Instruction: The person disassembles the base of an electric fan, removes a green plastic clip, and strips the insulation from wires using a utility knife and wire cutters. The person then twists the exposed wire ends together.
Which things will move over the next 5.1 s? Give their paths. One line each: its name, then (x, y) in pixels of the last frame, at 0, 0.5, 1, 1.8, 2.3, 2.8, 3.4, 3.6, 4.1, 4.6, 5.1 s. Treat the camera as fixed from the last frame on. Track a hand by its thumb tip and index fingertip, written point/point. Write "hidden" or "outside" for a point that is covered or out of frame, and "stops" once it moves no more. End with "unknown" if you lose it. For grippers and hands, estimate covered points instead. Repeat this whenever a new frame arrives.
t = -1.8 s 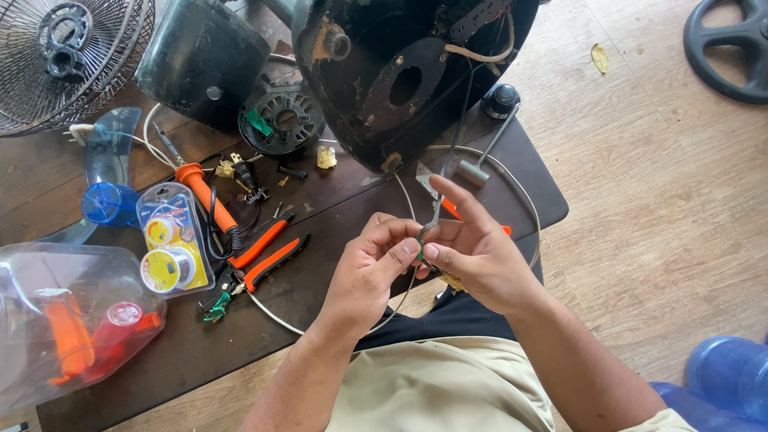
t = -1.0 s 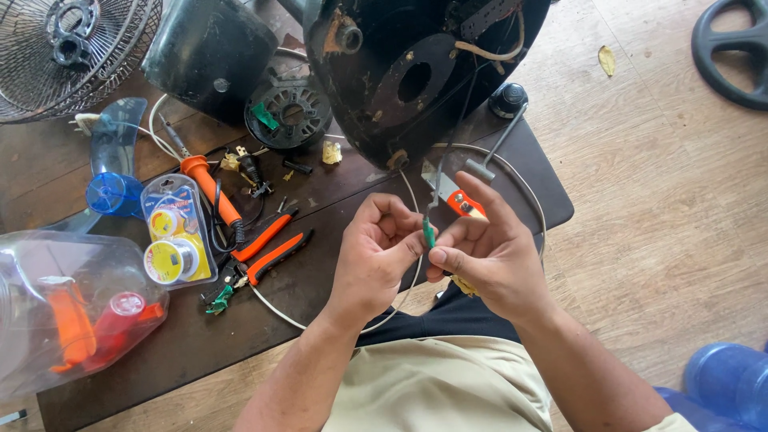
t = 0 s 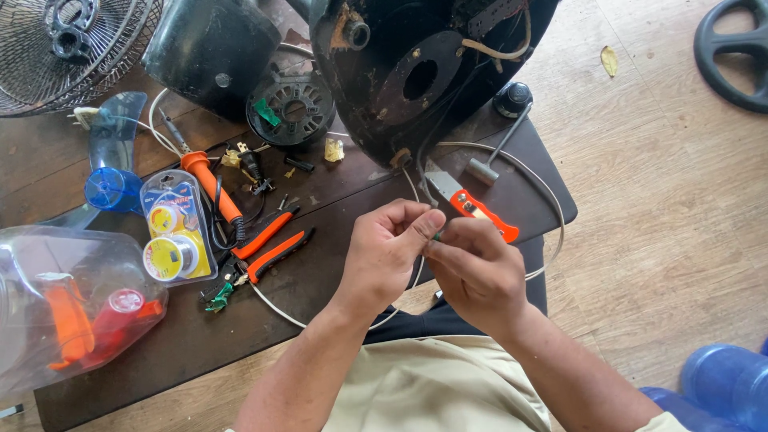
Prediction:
power cord with taped splice: (442, 246) (449, 256) (442, 254) (437, 248) (443, 264) (445, 270) (434, 249) (441, 247) (419, 290) (456, 284) (450, 261)
piece of green tape: (437, 236) (430, 246) (434, 237) (417, 229) (418, 227) (428, 226) (405, 247) (405, 244) (419, 225) (181, 329) (181, 329)
scrap of yellowed tape: hidden hidden hidden hidden hidden hidden hidden hidden hidden (459, 289) (459, 265)
left hand: (437, 215)/(440, 221) (422, 239)/(435, 224) (417, 240)/(397, 194) (412, 230)/(400, 216) (400, 220)/(391, 212) (411, 217)/(398, 216) (415, 251)/(408, 237) (401, 253)/(395, 237) (417, 225)/(415, 212) (343, 253)/(355, 230) (417, 241)/(424, 238)
right hand: (432, 249)/(428, 245) (436, 261)/(447, 239) (429, 253)/(449, 229) (419, 248)/(427, 230) (435, 245)/(428, 253) (430, 255)/(426, 240) (431, 236)/(434, 226) (438, 232)/(436, 235) (423, 281)/(415, 290) (455, 220)/(437, 208) (467, 280)/(462, 240)

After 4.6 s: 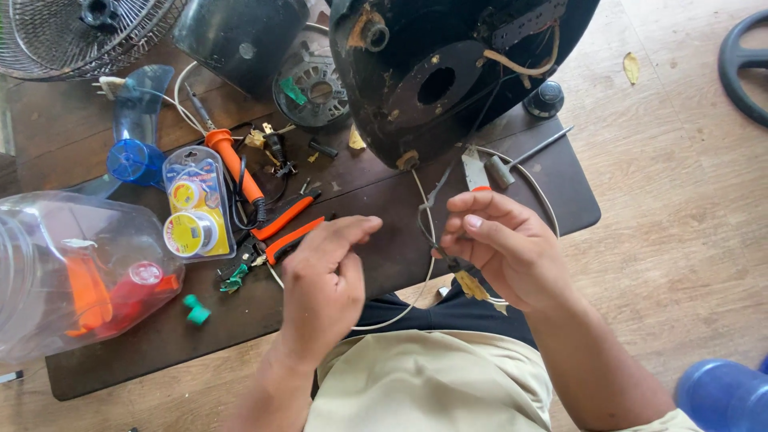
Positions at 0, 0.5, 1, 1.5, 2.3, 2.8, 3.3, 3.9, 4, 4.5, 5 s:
power cord with taped splice: (470, 283) (466, 260) (465, 259) (467, 250) (465, 260) (444, 250) (443, 235) (437, 239) (432, 238) (434, 233) (440, 248)
scrap of yellowed tape: (473, 288) (473, 264) (469, 262) (479, 257) (474, 227) (383, 245) (285, 265) stops
left hand: (359, 244)/(373, 222) (434, 237)/(441, 234) (453, 245)/(453, 229) (450, 244)/(451, 226) (450, 255)/(448, 226) (427, 243)/(420, 224) (428, 240)/(425, 202) (426, 240)/(416, 206) (426, 243)/(419, 209) (420, 246)/(422, 218) (410, 234)/(417, 227)
right hand: (475, 219)/(457, 205) (482, 280)/(479, 239) (474, 275)/(480, 253) (490, 243)/(481, 227) (484, 237)/(480, 226) (469, 254)/(462, 237) (462, 235)/(451, 231) (457, 260)/(458, 220) (449, 247)/(448, 226) (451, 238)/(452, 221) (448, 261)/(447, 240)

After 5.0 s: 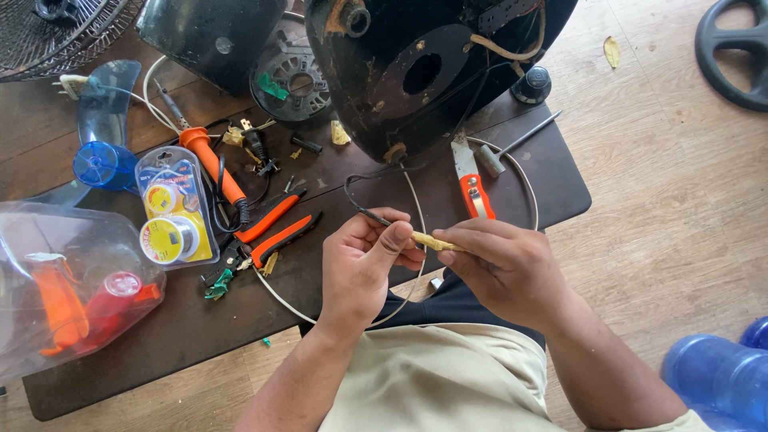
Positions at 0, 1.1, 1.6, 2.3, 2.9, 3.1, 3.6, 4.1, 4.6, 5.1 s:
black electric fan base: (428, 64) (428, 64) (428, 64) (411, 35) (434, 3) outside outside outside outside outside
power cord with taped splice: (432, 242) (421, 236) (438, 279) (441, 242) stops
left hand: (401, 229)/(408, 221) (434, 251)/(433, 234) (440, 293)/(432, 221) (409, 219)/(411, 184) (337, 20)/outside outside outside outside outside outside
right hand: (441, 256)/(440, 233) (436, 248)/(448, 238) (501, 200)/(509, 197) (489, 95)/(503, 72) (529, 15)/outside outside outside outside outside outside

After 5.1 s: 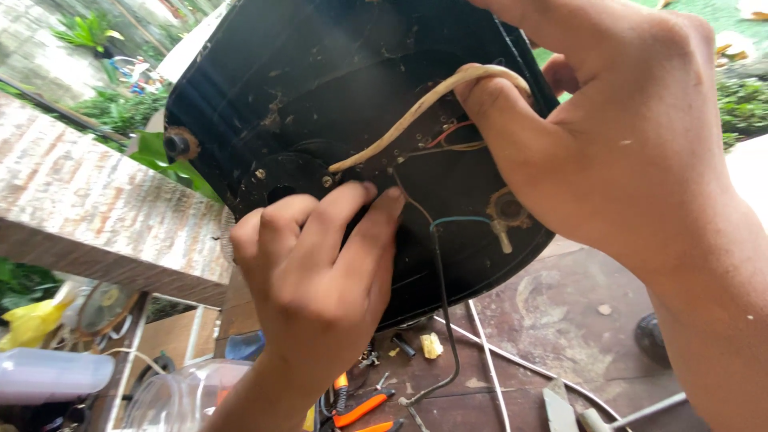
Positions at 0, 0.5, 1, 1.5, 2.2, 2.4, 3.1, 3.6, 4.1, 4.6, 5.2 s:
black electric fan base: (354, 126) (447, 194) (478, 263) (479, 269) (492, 278) stops
power cord with taped splice: (420, 414) (420, 414) (420, 414) outside (540, 427) (545, 404) (529, 396) (524, 393) (533, 381) (540, 392) (543, 395)
left hand: (390, 221)/(388, 195) (613, 350)/(576, 299) (587, 378)/(584, 360) (597, 374)/(597, 373) (597, 386)/(605, 371) (583, 374)/(598, 345) (570, 390)/(596, 353) (585, 389)/(595, 352) (610, 398)/(608, 344) (599, 388)/(605, 357) (594, 387)/(599, 353)
right hand: (496, 79)/outside (637, 204)/(684, 129) (646, 312)/(687, 275) (632, 317)/(674, 283) (610, 374)/(611, 351) (610, 376)/(609, 353) (617, 393)/(617, 379) (610, 401)/(623, 383) (615, 381)/(623, 363) (609, 381)/(619, 364) (616, 385)/(628, 367)

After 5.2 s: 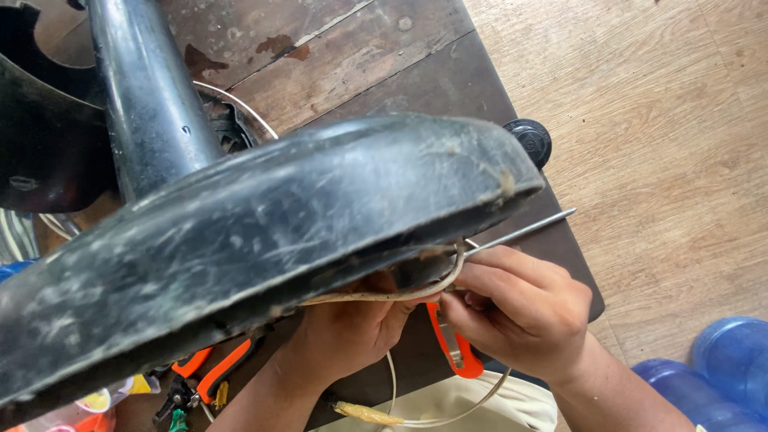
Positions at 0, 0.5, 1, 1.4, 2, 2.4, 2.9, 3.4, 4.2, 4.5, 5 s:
power cord with taped splice: (367, 414) (367, 424) outside outside outside outside outside outside outside stops
orange-handled wire stripper: (198, 374) (198, 374) (198, 374) (198, 374) (198, 374) (198, 374) (198, 374) (198, 374) (234, 313) (214, 358) (524, 366)
left hand: (423, 289)/(422, 256) (419, 285)/(426, 262) (414, 273)/(421, 260) (426, 283)/(426, 269) (418, 281)/(421, 263) (418, 287)/(426, 256) (420, 284)/(440, 258) (420, 296)/(449, 267) (242, 364)/(231, 354) (223, 412)/(219, 393) outside
right hand: (444, 285)/(453, 265) (443, 290)/(464, 277) (449, 285)/(452, 275) (454, 273)/(450, 273) (430, 284)/(444, 264) (433, 274)/(438, 263) (430, 285)/(434, 275) (469, 284)/(462, 280) (552, 296)/(565, 302) (535, 340)/(527, 316) outside/(455, 375)

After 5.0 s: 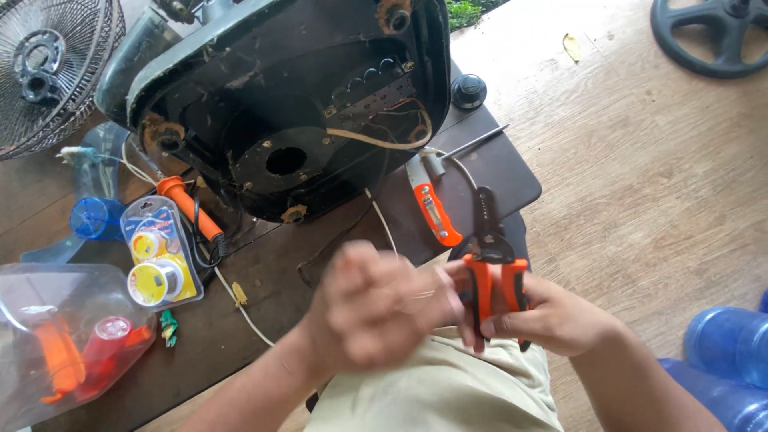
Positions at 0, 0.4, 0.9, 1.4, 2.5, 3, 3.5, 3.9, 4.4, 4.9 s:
power cord with taped splice: (322, 258) (322, 258) (322, 258) (378, 307) (376, 296) (382, 294) stops
orange-handled wire stripper: (493, 266) (507, 247) (488, 259) (484, 225) (478, 203) (482, 199) (485, 198) (493, 186) stops
left hand: (445, 297)/(449, 286) (480, 252)/(484, 230) (462, 245)/(445, 232) (423, 166)/(415, 160) (440, 169)/(430, 162) (438, 165)/(433, 151) (435, 167)/(433, 146) (438, 174)/(436, 142) stops
right hand: (485, 329)/(440, 277) (477, 283)/(470, 284) (477, 307)/(454, 267) (474, 256)/(483, 255) (465, 241)/(494, 209) (469, 239)/(502, 199) (475, 233)/(505, 194) (505, 212)/(516, 165) (514, 192)/(509, 162) (516, 195)/(509, 166)

